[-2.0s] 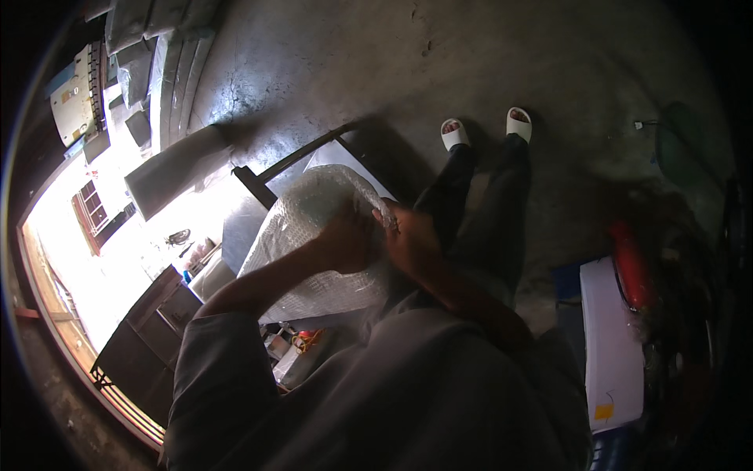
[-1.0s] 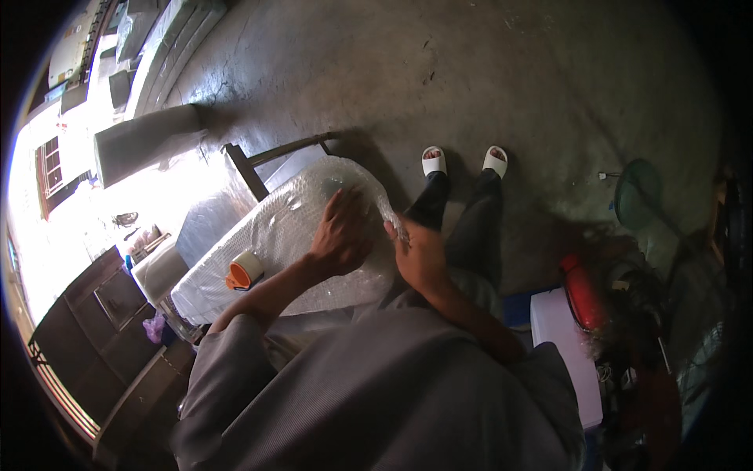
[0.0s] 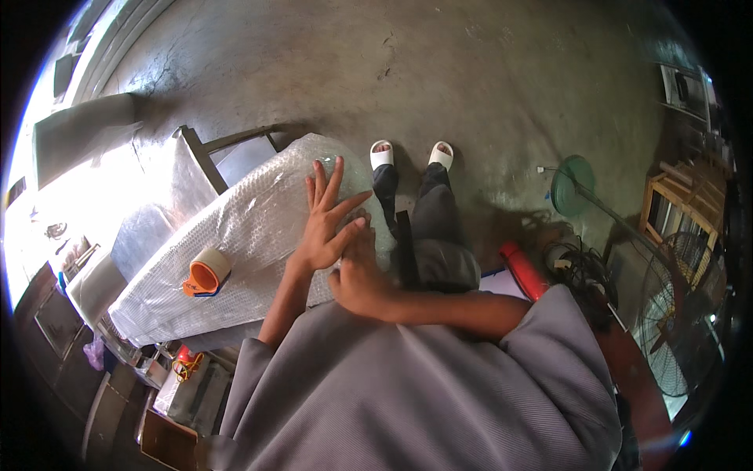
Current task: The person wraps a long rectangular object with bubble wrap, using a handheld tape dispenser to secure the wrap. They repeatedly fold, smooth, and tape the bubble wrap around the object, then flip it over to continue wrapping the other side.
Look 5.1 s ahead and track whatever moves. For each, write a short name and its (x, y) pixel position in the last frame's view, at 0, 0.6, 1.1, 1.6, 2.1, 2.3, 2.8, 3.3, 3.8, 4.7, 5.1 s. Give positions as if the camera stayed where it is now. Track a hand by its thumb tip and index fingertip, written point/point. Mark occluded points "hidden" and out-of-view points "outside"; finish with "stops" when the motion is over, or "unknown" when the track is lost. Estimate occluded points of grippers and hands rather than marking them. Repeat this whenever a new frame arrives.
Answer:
long bubble-wrapped package: (245, 245) (241, 248) (243, 254) (247, 255) (250, 253) (249, 255) (243, 257) (233, 266) (227, 261) (249, 258) (248, 262)
orange and blue tape dispenser: (206, 273) (206, 273) (206, 273) (206, 273) (206, 273) (206, 273) (206, 273) (206, 273) (203, 273) (418, 183) (413, 192)
left hand: (364, 224)/(366, 190) (356, 217)/(344, 236) (350, 222)/(336, 203) (371, 215)/(350, 183) (356, 230)/(341, 186) (344, 241)/(333, 191) (358, 213)/(347, 218) (344, 203)/(340, 219) (344, 190)/(313, 185) (326, 214)/(283, 203) (328, 211)/(285, 201)
right hand: (330, 268)/(350, 221) (362, 261)/(374, 213) (372, 216)/(390, 218) (369, 220)/(397, 229) (358, 234)/(385, 233) (358, 242)/(381, 235) (378, 257)/(377, 241) (348, 227)/(350, 216) (223, 290)/(199, 291) (421, 158)/(405, 177) (405, 165)/(400, 191)

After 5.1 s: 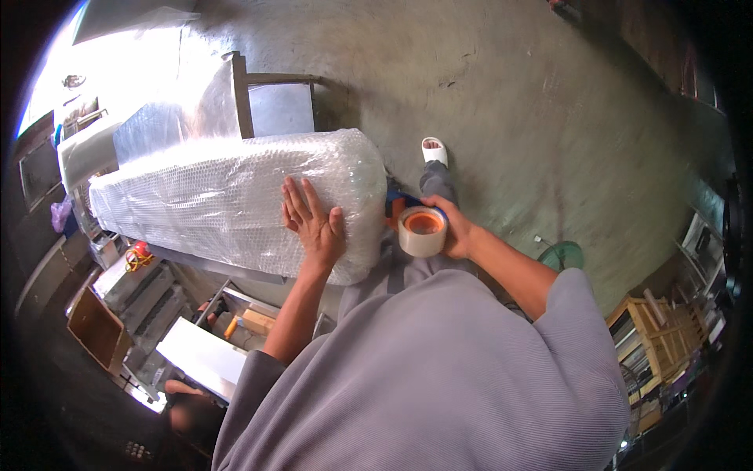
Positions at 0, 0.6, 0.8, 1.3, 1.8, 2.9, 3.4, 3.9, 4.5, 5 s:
long bubble-wrapped package: (241, 206) (247, 197) (240, 192) (218, 196) (231, 192) (219, 198) (234, 200) (234, 200) (234, 200) (252, 193)
orange and blue tape dispenser: (418, 225) (390, 270) (369, 276) (296, 253) (273, 264) (442, 296) (452, 298) (422, 267) (397, 129) (422, 204)
left hand: (337, 209)/(303, 180) (377, 214)/(357, 161) (351, 211)/(340, 161) (251, 286)/(256, 282) (331, 278)/(339, 252) (319, 238)/(291, 208) (423, 260)/(426, 251) (398, 225)/(409, 229) (294, 108)/(287, 105) (289, 134)/(302, 122)
right hand: (424, 198)/(407, 217) (405, 251)/(387, 253) (377, 262)/(369, 255) (290, 235)/(299, 237) (262, 247)/(280, 246) (462, 294)/(450, 272) (460, 317)/(451, 304) (430, 301)/(436, 268) (399, 106)/(405, 123) (432, 186)/(430, 207)

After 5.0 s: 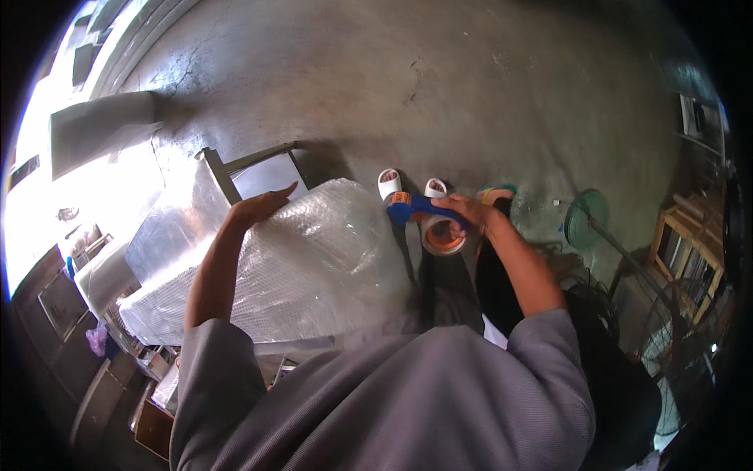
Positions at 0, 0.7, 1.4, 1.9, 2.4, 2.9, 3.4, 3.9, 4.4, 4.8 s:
long bubble-wrapped package: (271, 271) (291, 277) (293, 301) (280, 299) (256, 290) (249, 278) stops
orange and blue tape dispenser: (429, 220) (418, 279) (377, 308) (340, 312) (354, 312) (359, 313) (386, 356) (356, 317) (333, 281) (344, 270)
left hand: (284, 205)/(291, 190) (280, 203)/(266, 177) (368, 259)/(361, 229) (375, 260)/(360, 228) (368, 283)/(371, 255) (362, 281)/(363, 253) (363, 342)/(367, 320) (332, 281)/(345, 283) (321, 211)/(329, 219) (333, 165)/(337, 162)
right hand: (431, 200)/(438, 220) (432, 261)/(426, 276) (393, 298)/(380, 303) (363, 301)/(344, 303) (368, 308)/(356, 300) (352, 313)/(359, 302) (384, 375)/(398, 346) (353, 344)/(373, 322) (326, 313)/(355, 298) (337, 286)/(364, 284)

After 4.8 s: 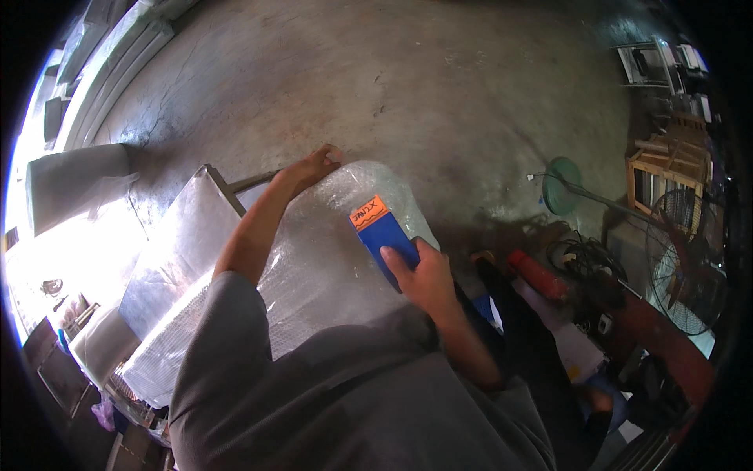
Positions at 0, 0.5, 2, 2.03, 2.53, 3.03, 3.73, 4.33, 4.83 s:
long bubble-wrapped package: (282, 288) (290, 276) (244, 310) (246, 312) (272, 314) (285, 296) (255, 294) (252, 306) (261, 316)
orange and blue tape dispenser: (384, 238) (429, 304) (365, 245) (364, 243) (345, 196) (322, 167) (260, 195) (279, 162) (303, 129)
left hand: (337, 164)/(339, 163) (370, 192)/(336, 152) (340, 241)/(315, 205) (345, 240)/(321, 204) (377, 235)/(351, 199) (400, 233)/(368, 196) (398, 191)/(357, 166) (383, 156)/(356, 182) (354, 175)/(329, 191)
right hand: (383, 252)/(404, 250) (432, 319)/(438, 305) (372, 250)/(372, 241) (372, 248)/(372, 239) (346, 196)/(350, 187) (322, 163)/(326, 156) (263, 183)/(259, 178) (308, 156)/(285, 141) (278, 129)/(301, 135)

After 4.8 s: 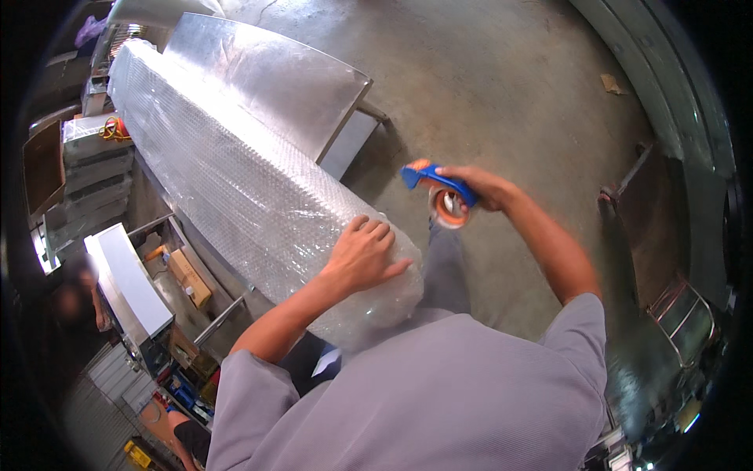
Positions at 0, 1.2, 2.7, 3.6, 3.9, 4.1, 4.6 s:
long bubble-wrapped package: (241, 194) (213, 169) (206, 183) (303, 32) stops
orange and blue tape dispenser: (441, 192) (466, 204) (488, 131) (209, 261) (170, 242) (143, 232) (118, 134)
left hand: (409, 265)/(386, 241) (424, 226)/(417, 218) (306, 264)/(272, 263) (262, 310)/(263, 305) (261, 317)/(264, 315) (240, 316)/(244, 316) (178, 238)/(181, 240)
right hand: (435, 167)/(435, 187) (444, 174)/(454, 184) (481, 121)/(494, 134) (205, 264)/(222, 253) (171, 245)/(182, 232) (145, 235)/(153, 221) (121, 138)/(123, 127)

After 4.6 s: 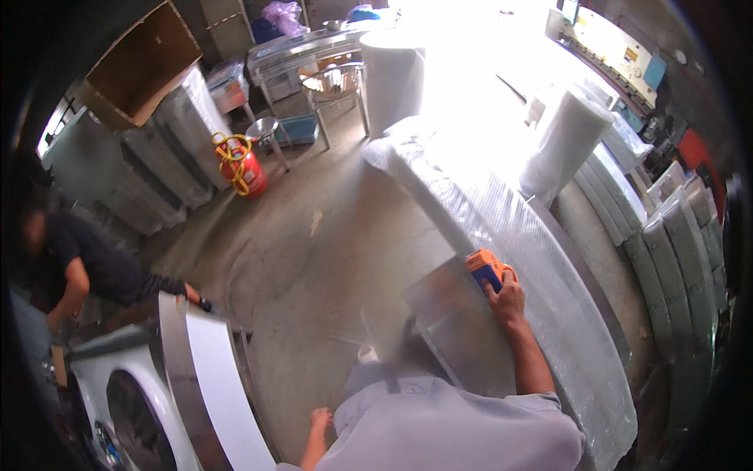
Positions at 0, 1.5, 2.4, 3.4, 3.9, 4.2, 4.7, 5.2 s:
long bubble-wrapped package: (512, 247) (447, 174) (458, 161) (453, 153) (446, 135) (446, 146) (445, 163) (436, 161)
orange and blue tape dispenser: (488, 272) (506, 207) stops
left hand: (328, 407)/(329, 411) (398, 130)/(399, 137) (401, 132)/(398, 146) (392, 120)/(388, 123) (390, 116)/(387, 120) (392, 122)/(388, 130) (402, 119)/(401, 131) (404, 114)/(402, 126)
right hand: (486, 281)/(503, 275) (355, 168)/(350, 174) (381, 152)/(385, 168) (390, 140)/(394, 147) (386, 120)/(387, 127) (386, 121)/(386, 122) (379, 143)/(389, 144) (367, 148)/(372, 151)

